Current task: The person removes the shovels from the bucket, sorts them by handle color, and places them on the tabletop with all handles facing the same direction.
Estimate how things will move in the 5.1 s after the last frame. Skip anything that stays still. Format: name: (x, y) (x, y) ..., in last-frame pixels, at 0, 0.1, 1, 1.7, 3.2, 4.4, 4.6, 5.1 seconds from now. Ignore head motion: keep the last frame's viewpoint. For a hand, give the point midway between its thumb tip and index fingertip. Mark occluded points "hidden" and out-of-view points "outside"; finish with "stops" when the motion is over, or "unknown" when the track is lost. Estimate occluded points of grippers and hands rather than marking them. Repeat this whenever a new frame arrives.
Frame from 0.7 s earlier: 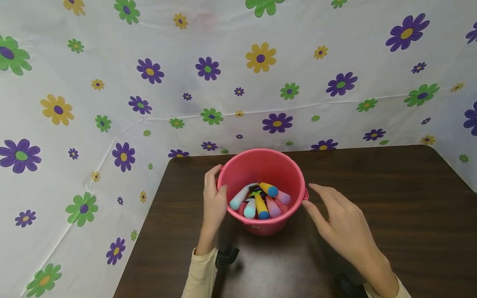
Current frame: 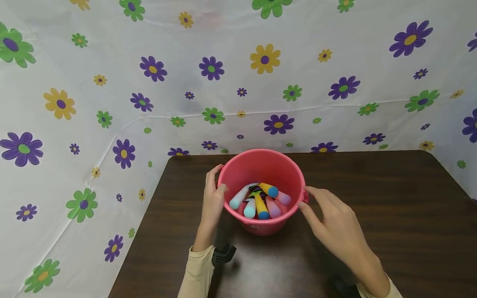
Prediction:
yellow shovel with blue handle tip: (266, 188) (266, 188) (266, 188) (267, 188) (273, 180) (315, 162) (323, 160) (341, 158)
right hand: (302, 200) (300, 200) (276, 191) (268, 195) (288, 180) (355, 165) (368, 163) (393, 161)

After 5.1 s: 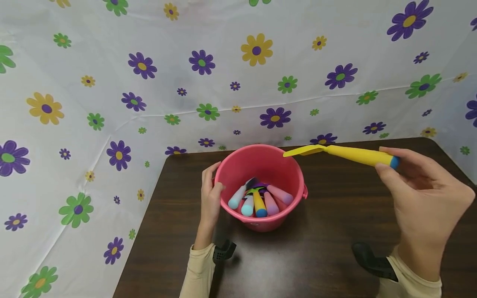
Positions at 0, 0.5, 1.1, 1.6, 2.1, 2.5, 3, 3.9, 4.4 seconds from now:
yellow shovel with blue handle tip: (338, 152) (354, 150) (351, 160) (350, 162) (345, 166) (341, 173) (339, 180) stops
right hand: (391, 154) (389, 147) (374, 154) (368, 157) (360, 172) (353, 195) (349, 202) (350, 170) (348, 163)

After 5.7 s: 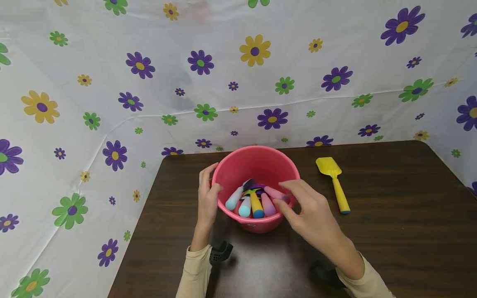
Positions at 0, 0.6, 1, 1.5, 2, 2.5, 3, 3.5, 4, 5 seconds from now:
purple shovel with pink handle: (270, 190) (270, 190) (268, 190) (265, 189) (264, 187) (264, 185) (268, 182) (281, 175) (311, 169) (350, 175)
right hand: (278, 198) (271, 198) (270, 199) (268, 206) (269, 204) (267, 195) (269, 189) (286, 181) (328, 179) (371, 188)

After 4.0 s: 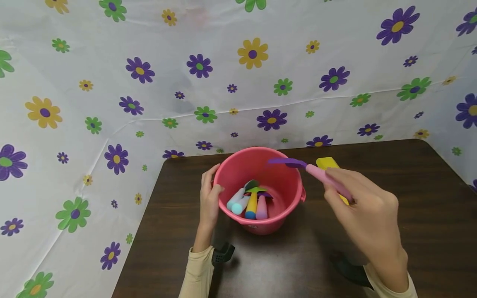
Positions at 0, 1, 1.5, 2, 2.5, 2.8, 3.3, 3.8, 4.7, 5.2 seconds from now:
purple shovel with pink handle: (309, 169) (350, 171) (365, 166) (371, 158) (373, 154) (372, 158) (369, 163) (368, 172) (364, 172) (360, 173)
right hand: (325, 179) (369, 187) (386, 179) (389, 166) (389, 161) (387, 164) (381, 168) (377, 184) unknown

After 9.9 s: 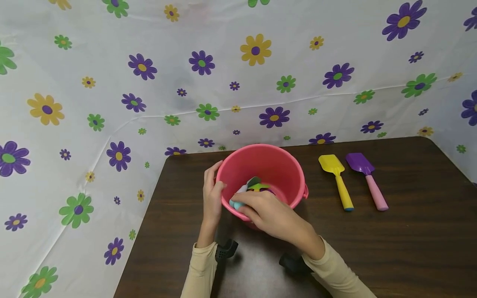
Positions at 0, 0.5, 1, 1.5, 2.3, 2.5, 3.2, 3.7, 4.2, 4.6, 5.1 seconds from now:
gray trowel with light blue handle: (238, 204) (241, 202) (251, 205) (256, 205) (312, 168) (332, 163) (400, 146) (408, 149) (420, 152) (419, 156) (412, 164)
right hand: (233, 211) (236, 209) (241, 212) (255, 211) (350, 171) (377, 166) (446, 154) (450, 151) (457, 149) (454, 157) (445, 163)

